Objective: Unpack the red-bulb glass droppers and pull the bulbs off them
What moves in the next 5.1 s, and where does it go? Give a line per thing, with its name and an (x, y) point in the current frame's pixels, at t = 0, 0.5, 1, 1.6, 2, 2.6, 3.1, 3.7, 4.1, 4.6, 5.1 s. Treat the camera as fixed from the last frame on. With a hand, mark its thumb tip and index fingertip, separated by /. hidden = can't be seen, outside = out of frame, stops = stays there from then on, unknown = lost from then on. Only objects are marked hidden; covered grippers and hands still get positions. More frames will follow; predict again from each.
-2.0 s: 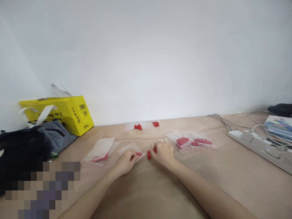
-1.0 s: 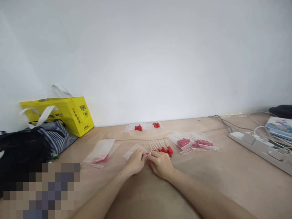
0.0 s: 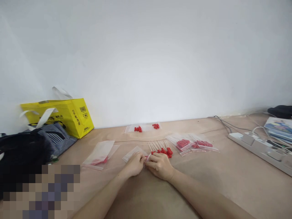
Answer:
clear zip bag: (135, 154) (135, 154) (136, 154) (138, 160) (138, 163) (136, 163) (136, 164) (137, 164) (136, 163) (136, 163) (138, 164)
bunch of red-bulb droppers: (145, 157) (145, 158) (142, 161) (139, 166) (139, 166) (139, 166) (138, 166) (138, 166) (138, 166) (142, 163) (147, 166)
left hand: (145, 157)/(144, 164) (146, 161)/(143, 167) (145, 162)/(145, 167) (137, 160)/(139, 160) (135, 168)/(137, 158) (136, 168)/(138, 161) (136, 168)/(138, 161) (136, 168)/(139, 160) stops
right hand: (147, 164)/(146, 166) (148, 162)/(147, 165) (148, 163)/(147, 166) (148, 169)/(149, 170) (147, 171)/(143, 164) (141, 173)/(141, 164) (141, 173)/(141, 166) (140, 172)/(140, 165) (140, 173)/(138, 167) (145, 167)/(141, 164) (149, 174)/(145, 165)

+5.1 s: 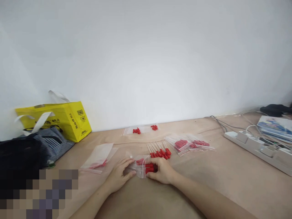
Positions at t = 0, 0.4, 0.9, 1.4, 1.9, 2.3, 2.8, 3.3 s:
bunch of red-bulb droppers: (146, 168) (161, 168) (170, 152) (163, 150) stops
small bunch of red-bulb droppers: (139, 162) (139, 162) (139, 162) (139, 162) (139, 162) (139, 162) (139, 162) (140, 168)
left hand: (134, 172)/(136, 161) (135, 171)/(136, 162) (134, 171)/(135, 161) (134, 172)/(135, 161) (134, 172)/(136, 161) (135, 171)/(136, 162) (134, 171)/(136, 165) (133, 169)/(135, 167)
right hand: (148, 175)/(144, 166) (165, 174)/(159, 167) (172, 157)/(170, 152) (167, 153)/(162, 150) (160, 157)/(160, 147) (164, 155)/(164, 154) (155, 166)/(152, 169) (142, 173)/(141, 171)

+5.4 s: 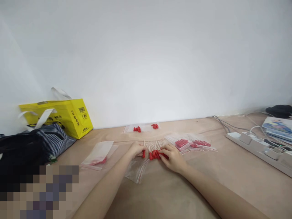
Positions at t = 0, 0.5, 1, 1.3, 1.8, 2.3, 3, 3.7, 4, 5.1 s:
clear zip bag: (136, 170) (136, 170) (136, 170) (136, 170) (136, 170) (136, 170) (136, 170) (123, 166) (122, 162) (117, 146)
small bunch of red-bulb droppers: (144, 153) (149, 153) (145, 152) (146, 151) (148, 152) (151, 155) (145, 152) stops
left hand: (147, 145)/(146, 145) (151, 149)/(148, 149) (146, 142)/(144, 142) (144, 142)/(143, 142) (147, 149)/(146, 149) (157, 149)/(156, 156) (141, 146)/(139, 153) (125, 182)/(130, 180) unknown

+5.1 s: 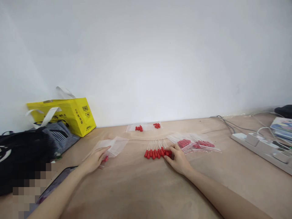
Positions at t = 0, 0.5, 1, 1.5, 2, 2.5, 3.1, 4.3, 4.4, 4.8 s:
clear zip bag: (103, 159) (102, 157) (103, 155) (104, 152) (128, 171) (127, 183) (130, 172) (139, 169) stops
bunch of red-bulb droppers: (104, 159) (103, 159) (108, 156) (109, 153) (128, 180) (128, 183) (133, 176) (150, 182) (152, 182) (153, 180)
left hand: (106, 152)/(111, 148) (91, 170)/(99, 167) (101, 164)/(108, 161) (108, 155)/(110, 158) (133, 180)/(135, 182) (124, 145)/(120, 143) (130, 195)/(127, 198) (156, 174)/(155, 178) (156, 172)/(155, 178) (156, 170)/(154, 177)
right hand: (167, 156)/(164, 151) (167, 156)/(164, 151) (167, 156)/(164, 151) (167, 156)/(164, 151) (167, 156)/(164, 151) (167, 156)/(164, 151) (166, 156)/(165, 149) (163, 165)/(157, 167) (163, 165)/(157, 167) (162, 167)/(158, 165)

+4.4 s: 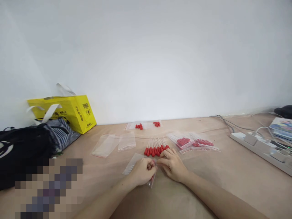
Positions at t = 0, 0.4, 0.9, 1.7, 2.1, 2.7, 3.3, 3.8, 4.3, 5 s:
clear zip bag: (139, 167) (139, 167) (140, 167) (138, 167) (140, 166) (144, 168) (145, 168) (144, 168) (146, 168) (146, 166)
bunch of red-bulb droppers: (151, 179) (152, 177) (151, 177) (149, 172) (148, 170) (149, 169) (150, 167) (152, 166) (154, 167) (156, 166)
left hand: (155, 169)/(154, 174) (155, 167)/(153, 173) (158, 170)/(154, 174) (154, 169)/(153, 174) (148, 159)/(147, 166) (141, 174)/(145, 166) (142, 173)/(146, 167) (143, 174)/(145, 167) (142, 174)/(145, 165) (141, 172)/(144, 165)
right hand: (162, 162)/(156, 164) (161, 164)/(157, 162) (160, 166)/(159, 170) (159, 167)/(159, 172) (159, 168)/(160, 172) (158, 169)/(154, 165) (153, 176)/(153, 165) (155, 173)/(154, 168) (157, 175)/(156, 171) (155, 176)/(155, 168)

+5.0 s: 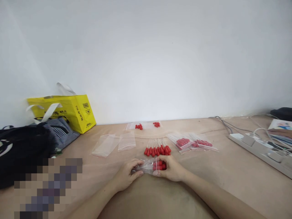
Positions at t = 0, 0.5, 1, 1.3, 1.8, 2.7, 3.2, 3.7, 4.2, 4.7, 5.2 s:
clear zip bag: (146, 166) (150, 169) (150, 169) (151, 169) (150, 169) (149, 165) (149, 169) (114, 144) (113, 143) (111, 145) (111, 145)
bunch of red-bulb droppers: (156, 165) (170, 162) (181, 140) (172, 142) (171, 148) (171, 148) (171, 148) (171, 148) (171, 148) (171, 148) hidden
red-bulb glass dropper: hidden (160, 169) (160, 169) (160, 169) (160, 169) (176, 142) (175, 144) (174, 146) (174, 146) (174, 146) hidden
left hand: (141, 172)/(145, 165) (141, 172)/(143, 165) (141, 172)/(144, 165) (141, 171)/(143, 165) (141, 171)/(144, 166) (138, 162)/(139, 164) (138, 167)/(136, 157) (113, 136)/(110, 131) (124, 146)/(120, 142) (129, 151)/(129, 150) (131, 157)/(134, 157)
right hand: (155, 175)/(155, 168) (169, 166)/(167, 161) (181, 142)/(179, 138) (172, 144)/(170, 140) (173, 143)/(171, 143) (179, 144)/(181, 147) (158, 146)/(161, 149) (184, 143)/(185, 146) (183, 142)/(189, 141) (187, 139)/(188, 143) (176, 138)/(179, 144)

